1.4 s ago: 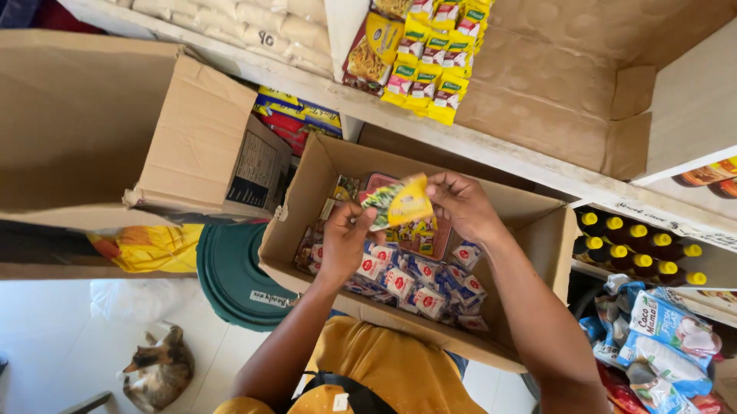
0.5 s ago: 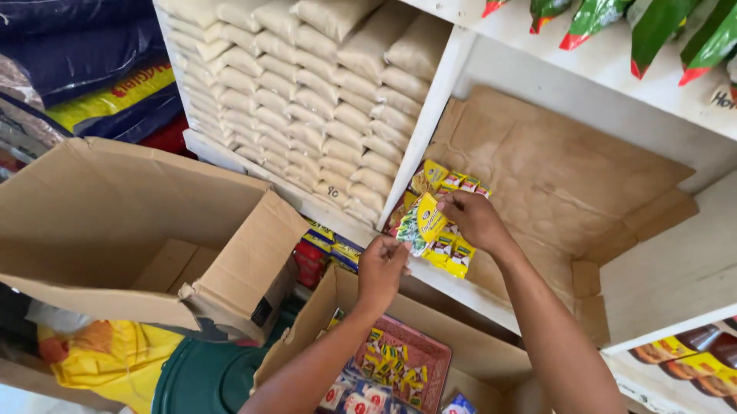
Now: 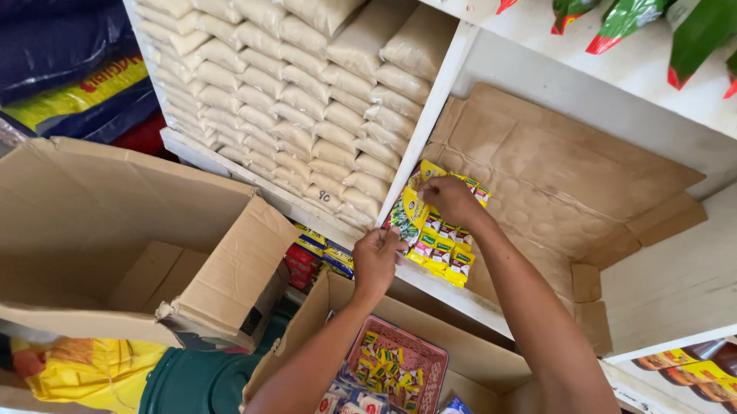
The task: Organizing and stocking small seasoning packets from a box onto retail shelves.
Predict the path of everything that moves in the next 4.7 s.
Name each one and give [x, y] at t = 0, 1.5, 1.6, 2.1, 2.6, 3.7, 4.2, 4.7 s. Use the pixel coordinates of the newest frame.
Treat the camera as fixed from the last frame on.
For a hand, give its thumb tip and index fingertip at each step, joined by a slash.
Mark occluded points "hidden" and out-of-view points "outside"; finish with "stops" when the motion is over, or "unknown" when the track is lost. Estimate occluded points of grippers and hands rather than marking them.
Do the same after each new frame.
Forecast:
yellow seasoning packet with green vegetable picture: hidden hidden hidden hidden hidden [369, 365] [382, 363] [389, 348]
left hand: [396, 230]/[400, 243] [346, 294]/[339, 303] [344, 302]/[337, 306] [325, 326]/[324, 323] [324, 332]/[321, 329] [374, 348]/[379, 342] [374, 339]/[381, 353] [376, 358]/[379, 364]
right hand: [421, 197]/[424, 196] [357, 329]/[354, 327] [352, 327]/[350, 323] [340, 344]/[335, 333] [339, 324]/[342, 326] [378, 335]/[376, 333] [400, 369]/[396, 369] [426, 347]/[419, 352]

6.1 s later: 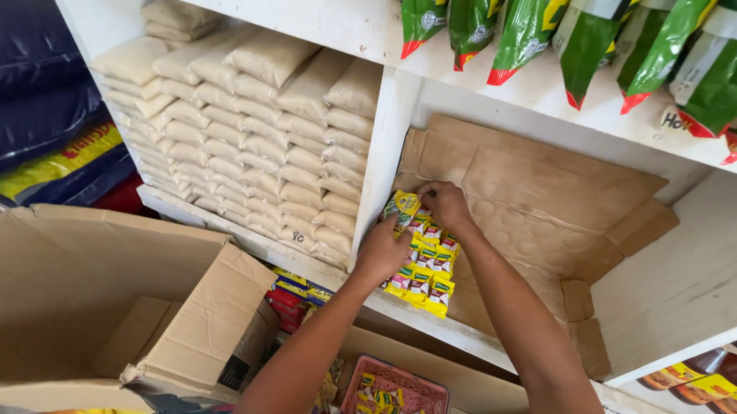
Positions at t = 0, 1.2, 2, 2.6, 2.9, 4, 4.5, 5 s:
pink plastic basket of small yellow packets: [395, 393] [395, 393] [381, 401] [382, 402] [381, 402] [398, 393] stops
left hand: [409, 231]/[398, 216] [400, 232]/[394, 206] [351, 366]/[351, 368] [351, 367]/[349, 367] [349, 368]/[346, 369] [319, 370]/[317, 364] [323, 373]/[319, 359] [337, 358]/[330, 353]
right hand: [421, 197]/[420, 196] [401, 206]/[405, 202] outside outside/[408, 413] outside/[412, 413] [332, 365]/[334, 364] [330, 366]/[334, 368] [343, 338]/[344, 337]

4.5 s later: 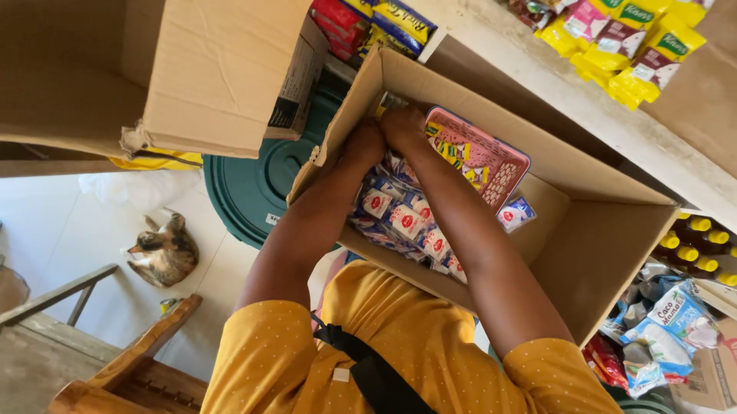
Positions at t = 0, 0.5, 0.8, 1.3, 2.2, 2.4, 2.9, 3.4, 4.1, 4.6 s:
yellow seasoning packet with noodle picture: hidden [417, 152] [452, 208] [489, 218] [489, 206] [511, 211] outside outside outside outside
left hand: [383, 138]/[379, 120] [408, 139]/[398, 126] [449, 185]/[448, 190] [475, 217]/[482, 215] [459, 223]/[461, 218] [473, 239]/[470, 219] [697, 119]/outside outside outside outside
right hand: [389, 121]/[394, 121] [422, 119]/[421, 114] [455, 182]/[457, 182] [513, 214]/[500, 206] [530, 205]/[520, 204] [555, 207]/[547, 198] outside outside outside outside

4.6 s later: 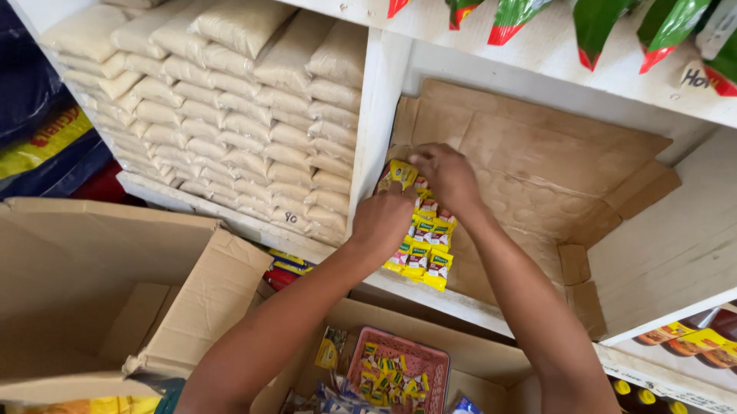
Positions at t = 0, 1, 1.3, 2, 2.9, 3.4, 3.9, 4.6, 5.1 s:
yellow seasoning packet with noodle picture: [398, 177] hidden hidden hidden hidden hidden hidden [365, 183] [365, 183]
yellow seasoning packet with brown and green picture: [330, 347] [318, 347] [315, 347] [321, 350] [352, 398] [340, 356] [337, 368] [355, 229] [345, 232]
left hand: [400, 208]/[403, 201] [316, 349]/[315, 350] [321, 367]/[320, 364] [330, 364]/[321, 354] [341, 367]/[350, 374] [316, 356]/[331, 362] [316, 397]/[313, 389] [335, 251]/[333, 242] [334, 254]/[326, 241]
right hand: [415, 158]/[418, 153] [325, 358]/[325, 353] [325, 353]/[324, 349] [322, 353]/[329, 354] [348, 377]/[349, 381] [360, 353]/[358, 354] [363, 353]/[359, 347] [375, 209]/[372, 203] [359, 224]/[361, 218]

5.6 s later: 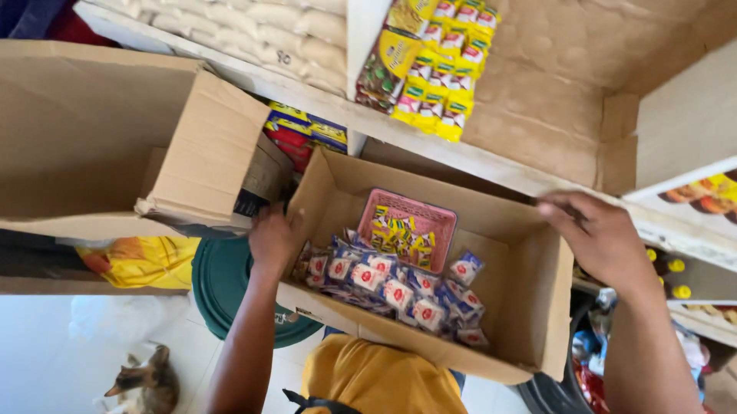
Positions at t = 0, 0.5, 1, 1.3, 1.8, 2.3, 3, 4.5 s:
open cardboard box of sachets: [424, 260] [412, 275] [421, 280] [420, 283] [416, 277] [419, 273] [413, 253] [413, 253]
left hand: [300, 212]/[285, 208] [280, 235]/[272, 233] [288, 240]/[278, 243] [288, 236]/[278, 241] [286, 229]/[276, 235] [286, 238]/[281, 241] [316, 213]/[313, 204] [361, 215]/[360, 215]
right hand: [545, 216]/[543, 203] [552, 319]/[568, 287] [554, 322]/[566, 289] [551, 321]/[565, 291] [542, 319]/[558, 291] [535, 318]/[542, 287] [522, 274]/[542, 250] [415, 228]/[413, 221]

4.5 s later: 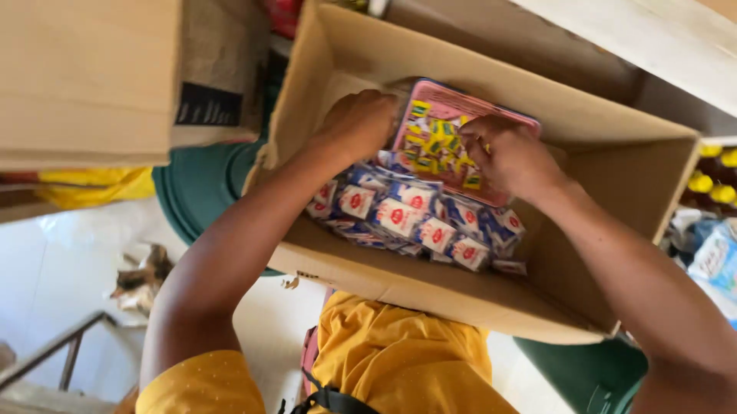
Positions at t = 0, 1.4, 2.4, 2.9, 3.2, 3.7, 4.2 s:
yellow seasoning packet with noodle picture: hidden hidden [441, 174] [471, 138] [576, 28] outside outside
pink plastic basket of small yellow packets: [461, 140] [473, 152] stops
left hand: [388, 124]/[386, 121] [364, 144]/[368, 137] [428, 174]/[433, 156] [423, 165]/[424, 149] [487, 87]/[478, 2] outside outside
right hand: [471, 148]/[466, 135] [398, 122]/[394, 123] [459, 165]/[456, 165] [520, 142]/[513, 133] [680, 16]/outside outside outside

